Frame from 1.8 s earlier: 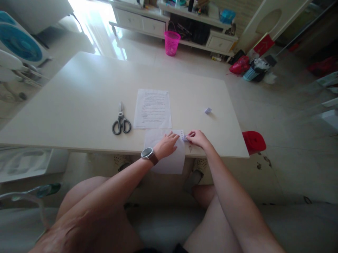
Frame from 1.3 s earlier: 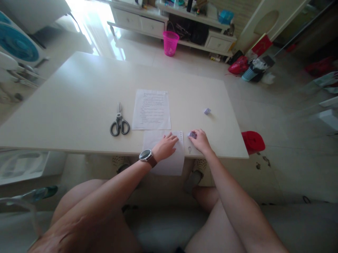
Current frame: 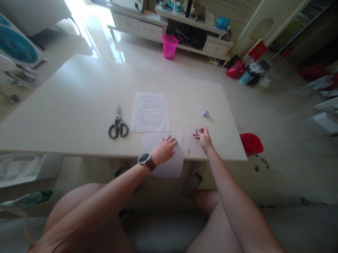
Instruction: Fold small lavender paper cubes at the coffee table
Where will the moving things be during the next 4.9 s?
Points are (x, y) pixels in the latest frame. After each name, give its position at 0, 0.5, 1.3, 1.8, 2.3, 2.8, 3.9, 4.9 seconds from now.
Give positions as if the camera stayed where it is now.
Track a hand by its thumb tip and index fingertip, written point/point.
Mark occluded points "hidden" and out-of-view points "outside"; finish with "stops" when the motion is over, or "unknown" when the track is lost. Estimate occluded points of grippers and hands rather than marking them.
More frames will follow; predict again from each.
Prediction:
small lavender hole punch: (198, 131) (191, 139) (182, 139) (183, 137) (189, 131) (188, 135) (190, 140) (188, 140)
white paper sheet with punched edge: (163, 154) (163, 154) (163, 156) (164, 155) (168, 148) (167, 153) stops
right hand: (197, 128)/(198, 130) (188, 140)/(189, 138) (181, 139)/(184, 138) (181, 139)/(184, 137) (186, 133)/(190, 132) (186, 135)/(189, 135) (188, 144)/(189, 139) (187, 139)/(188, 139)

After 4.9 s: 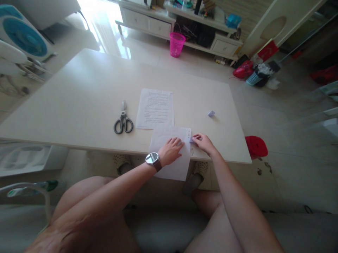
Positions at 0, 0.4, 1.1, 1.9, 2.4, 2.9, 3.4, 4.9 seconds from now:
small lavender hole punch: (192, 140) (191, 139) (191, 138) (190, 137) (195, 137) (199, 133) (201, 137) hidden
left hand: (181, 155)/(185, 144) (181, 155)/(185, 144) (184, 151)/(192, 138) (183, 149)/(190, 139) (182, 150)/(187, 140) (180, 152)/(185, 144) stops
right hand: (192, 139)/(192, 138) (192, 138)/(192, 138) (190, 138)/(190, 137) (190, 140)/(190, 138) (195, 137)/(195, 137) (197, 135)/(198, 133) (200, 134)/(201, 137) unknown

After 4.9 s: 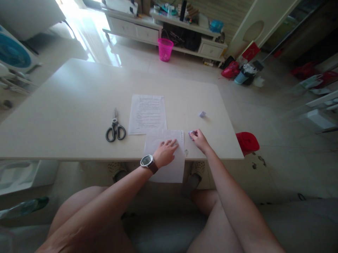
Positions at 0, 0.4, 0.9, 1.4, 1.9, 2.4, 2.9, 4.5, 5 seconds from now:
small lavender hole punch: hidden (190, 137) (187, 138) (186, 142) (185, 143) (183, 142) (184, 141) (190, 139) (198, 132)
left hand: (173, 156)/(179, 146) (173, 156)/(179, 146) (173, 156)/(179, 146) (173, 156)/(179, 146) (173, 156)/(179, 146) (173, 156)/(180, 145) (173, 155)/(186, 142) (172, 154)/(177, 150) (172, 154)/(177, 150)

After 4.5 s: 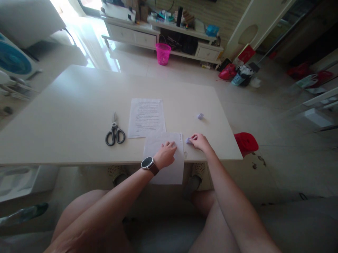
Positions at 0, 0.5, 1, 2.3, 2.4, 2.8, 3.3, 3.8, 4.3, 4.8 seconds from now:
small lavender hole punch: (189, 141) (197, 133) hidden (190, 137) (189, 138) (187, 140) (186, 140) (186, 142) (185, 146) (184, 147)
right hand: (190, 140)/(190, 140) (194, 136)/(195, 134) unknown

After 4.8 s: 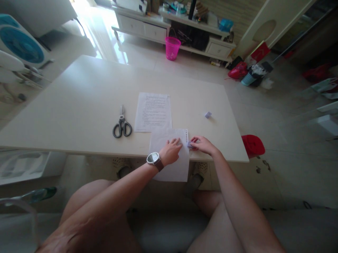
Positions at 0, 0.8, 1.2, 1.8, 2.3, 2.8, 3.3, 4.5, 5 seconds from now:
small lavender hole punch: (190, 145) (188, 143) (189, 144) (188, 143) (188, 144) (189, 143) (196, 137) (204, 128) (168, 153)
left hand: (176, 154)/(183, 146) (176, 153)/(187, 140) (176, 153)/(190, 142) (177, 154)/(189, 144) (178, 154)/(189, 143) (177, 152)/(187, 141) (177, 153)/(185, 142) (176, 153)/(184, 144) (196, 159)/(192, 145)
right hand: (189, 144)/(190, 143) (188, 142)/(188, 142) (188, 144)/(188, 142) (187, 144)/(188, 142) (186, 145)/(187, 142) (187, 144)/(190, 143) (195, 139)/(196, 136) (201, 129)/(203, 128) (154, 169)/(161, 154)

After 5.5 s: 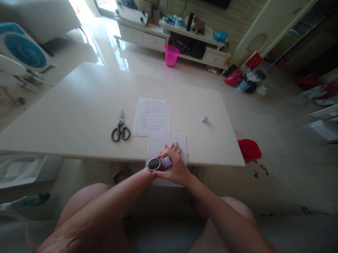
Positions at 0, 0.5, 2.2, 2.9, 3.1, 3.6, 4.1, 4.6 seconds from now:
small lavender hole punch: (167, 162) (167, 163) (179, 153) (190, 144) (193, 143) (188, 143) (193, 139) (191, 140)
white paper sheet with punched edge: (166, 160) (166, 160) (166, 160) (166, 156) (167, 153) (164, 155) (165, 149) (164, 150)
right hand: (152, 175)/(160, 161) (152, 175)/(161, 163) (169, 155)/(173, 153) unknown

